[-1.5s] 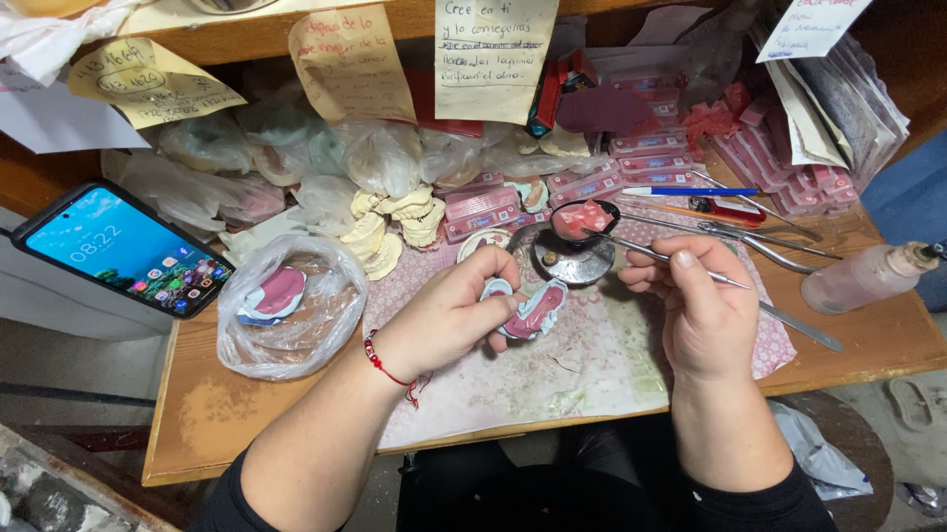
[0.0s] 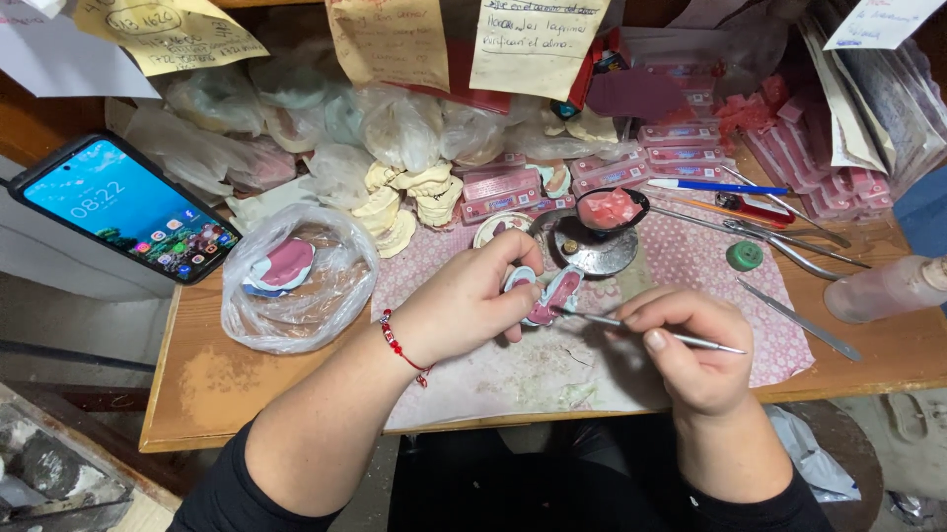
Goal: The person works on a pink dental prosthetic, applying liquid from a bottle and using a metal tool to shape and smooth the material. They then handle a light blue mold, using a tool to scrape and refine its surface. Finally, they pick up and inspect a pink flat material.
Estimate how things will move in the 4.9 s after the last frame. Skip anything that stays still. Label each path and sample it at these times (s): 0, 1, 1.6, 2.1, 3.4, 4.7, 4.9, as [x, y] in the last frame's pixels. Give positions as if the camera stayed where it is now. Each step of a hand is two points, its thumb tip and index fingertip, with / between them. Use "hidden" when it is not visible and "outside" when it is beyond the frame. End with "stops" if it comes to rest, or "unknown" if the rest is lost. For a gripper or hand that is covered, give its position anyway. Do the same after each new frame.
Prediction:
blue dental cast with pink wax: [545, 297] [549, 294] [550, 295] [548, 295] [543, 296] [497, 323] [456, 333]
metal wax spatula: [648, 330] [702, 258] [703, 262] [691, 312] [643, 336] [694, 300] [664, 339]
left hand: [530, 299]/[542, 279] [535, 285]/[536, 272] [534, 286]/[537, 271] [530, 289]/[541, 272] [530, 287]/[540, 271] [483, 317]/[484, 308] [438, 329]/[435, 319]
right hand: [642, 336]/[631, 329] [712, 251]/[696, 246] [710, 253]/[693, 249] [695, 309]/[670, 300] [640, 344]/[625, 331] [710, 311]/[691, 293] [670, 351]/[643, 332]

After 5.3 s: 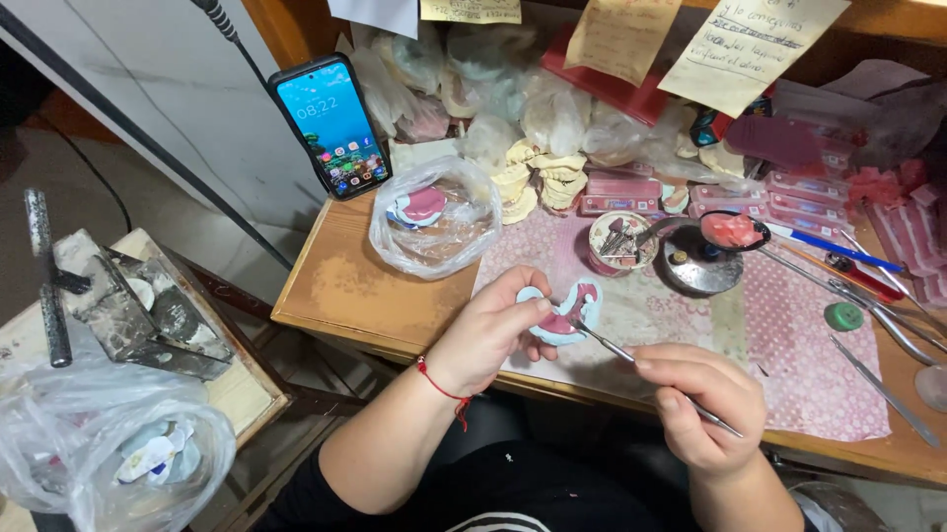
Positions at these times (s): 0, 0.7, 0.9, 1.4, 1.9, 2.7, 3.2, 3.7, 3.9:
blue dental cast with pink wax: [562, 316] [444, 210] [465, 212] [432, 221] [432, 224] [432, 224] [428, 226] [438, 217] [446, 211]
metal wax spatula: [654, 374] [697, 348] [700, 349] [816, 368] [780, 321] stops
clear plastic bag with pink dental model: [435, 217] [435, 217] [435, 217] [435, 217] [435, 217] [435, 217] [415, 229] [428, 209] [443, 207]
left hand: [548, 305]/[545, 299] [434, 227]/[433, 222] [446, 224]/[452, 215] [421, 238]/[418, 227] [575, 309]/[578, 303] [445, 297]/[391, 213] [427, 284]/[385, 247] [442, 263]/[395, 213] [452, 261]/[425, 216]
right hand: [665, 392]/[644, 368] [709, 357]/[691, 341] [710, 360]/[696, 344] [783, 422]/[822, 344] [804, 337]/[794, 315] [672, 382]/[701, 380] [518, 374]/[522, 370] [518, 352]/[518, 349] [525, 339]/[527, 336]

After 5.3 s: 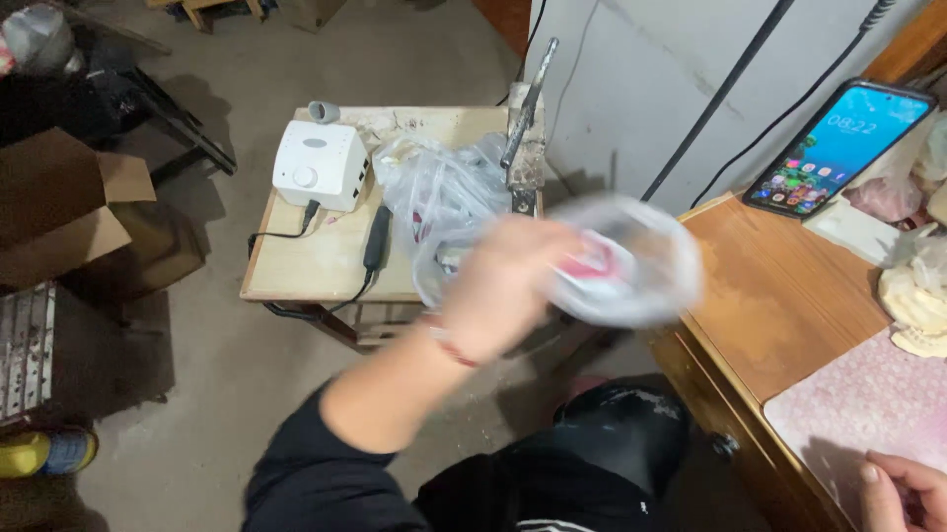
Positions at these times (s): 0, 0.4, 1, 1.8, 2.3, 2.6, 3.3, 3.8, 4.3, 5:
clear plastic bag with pink dental model: [618, 263] [439, 100] [443, 119] [449, 120] [449, 120] [449, 120] [449, 120] [449, 120] hidden hidden
clear plastic bag with paper slip: [441, 266] [441, 266] [441, 266] [517, 267] [875, 314] [913, 340] [824, 310] [825, 319] stops
light blue dental mold: hidden hidden hidden [494, 259] [834, 308] [879, 343] [800, 331] outside outside outside
left hand: [557, 256]/[583, 252] [408, 119]/[411, 103] [413, 150]/[421, 125] [478, 235]/[507, 218] [802, 261]/[861, 252] [867, 326]/[885, 331] [796, 302]/[806, 298] [863, 369]/outside outside outside

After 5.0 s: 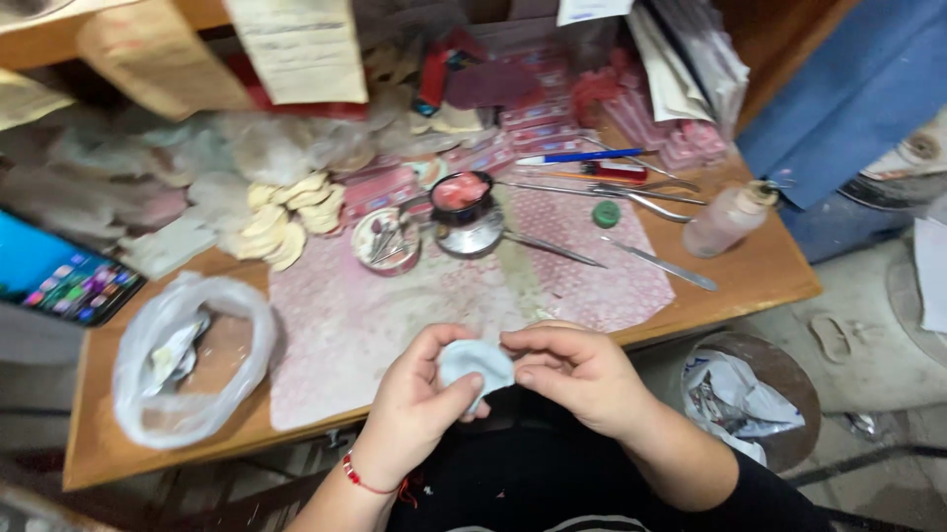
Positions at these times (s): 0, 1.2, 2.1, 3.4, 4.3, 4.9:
light blue dental mold: [475, 368] [587, 348] [699, 365] [740, 386] [756, 387] [755, 382]
flat metal scalpel: [661, 263] [646, 363] [723, 376] [754, 391] [760, 400] [761, 405]
left hand: [480, 379]/[472, 344] [588, 403]/[587, 304] [708, 423]/[698, 327] [748, 443]/[744, 353] [767, 442]/[756, 354] [763, 433]/[754, 352]
right hand: [525, 371]/[512, 338] [699, 385]/[677, 353] [763, 396]/[754, 376] [795, 406]/[781, 391] [794, 420]/[785, 404] [797, 425]/[787, 406]

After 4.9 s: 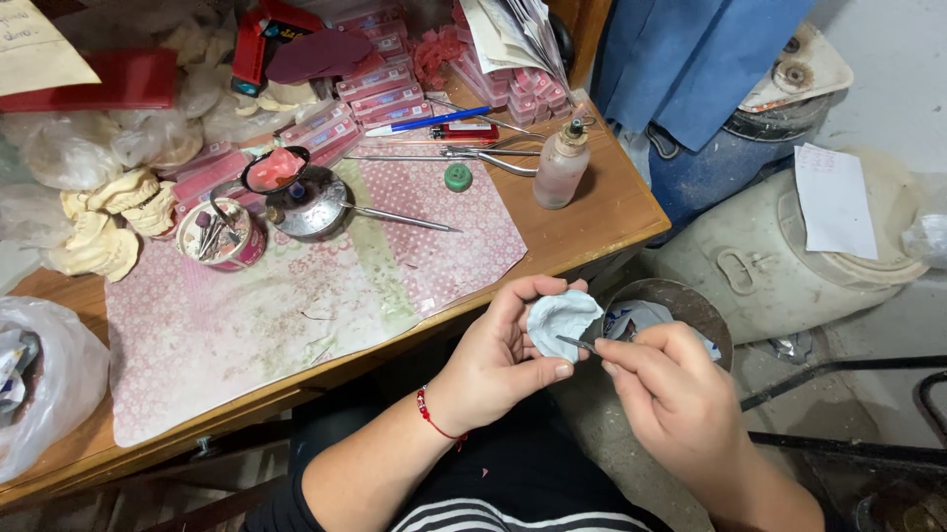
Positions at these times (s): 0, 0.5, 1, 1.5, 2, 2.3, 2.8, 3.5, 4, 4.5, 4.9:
light blue dental mold: [562, 324] [564, 324] [562, 326] [560, 324] [558, 330] [554, 327] [552, 322] [558, 316] [577, 317] [593, 316] [622, 319]
flat metal scalpel: [586, 346] [589, 335] [590, 328] [603, 337] [596, 340] [594, 338] [592, 331] [602, 322] [617, 327] [630, 329] [662, 329]
left hand: [570, 373]/[562, 295] [575, 377]/[560, 295] [570, 376]/[560, 295] [575, 375]/[560, 297] [570, 381]/[559, 298] [569, 377]/[554, 297] [567, 373]/[550, 293] [573, 361]/[557, 285] [589, 363]/[575, 286] [605, 366]/[590, 287] [635, 365]/[620, 292]
right hand: [615, 360]/[603, 343] [617, 350]/[604, 333] [622, 341]/[609, 328] [631, 349]/[617, 334] [622, 350]/[609, 336] [618, 348]/[606, 335] [613, 342]/[602, 328] [623, 333]/[614, 321] [639, 338]/[628, 323] [654, 341]/[641, 326] [683, 343]/[675, 330]

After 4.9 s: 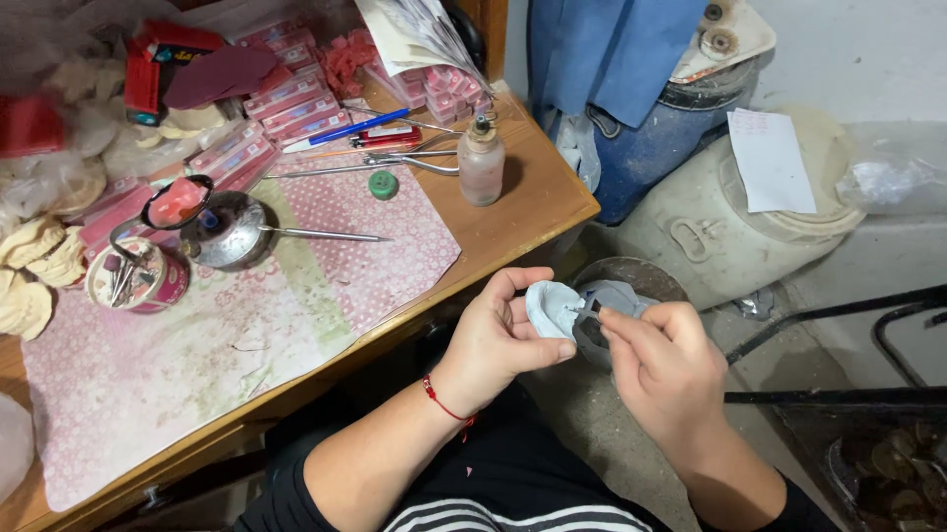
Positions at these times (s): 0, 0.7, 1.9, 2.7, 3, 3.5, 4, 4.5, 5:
light blue dental mold: [553, 309] [673, 293] [620, 318] [583, 315] [585, 306] [612, 336] [616, 326] [611, 322] [607, 318]
flat metal scalpel: [595, 313] [700, 332] [737, 341] [638, 322] [661, 299] [637, 311] hidden hidden hidden
left hand: [568, 354]/[550, 281] [655, 310]/[688, 262] [618, 326]/[632, 305] [583, 327]/[596, 304] [586, 307]/[588, 293] [635, 327]/[610, 338] [639, 311]/[624, 326] [631, 308]/[621, 323] [625, 303]/[615, 317]
right hand: [617, 324]/[606, 312] [707, 338]/[704, 332] [717, 336]/[726, 314] [647, 326]/[632, 312] [664, 308]/[641, 303] [605, 406]/[643, 329] [606, 389]/[649, 335] [603, 376]/[647, 338] [601, 364]/[644, 343]

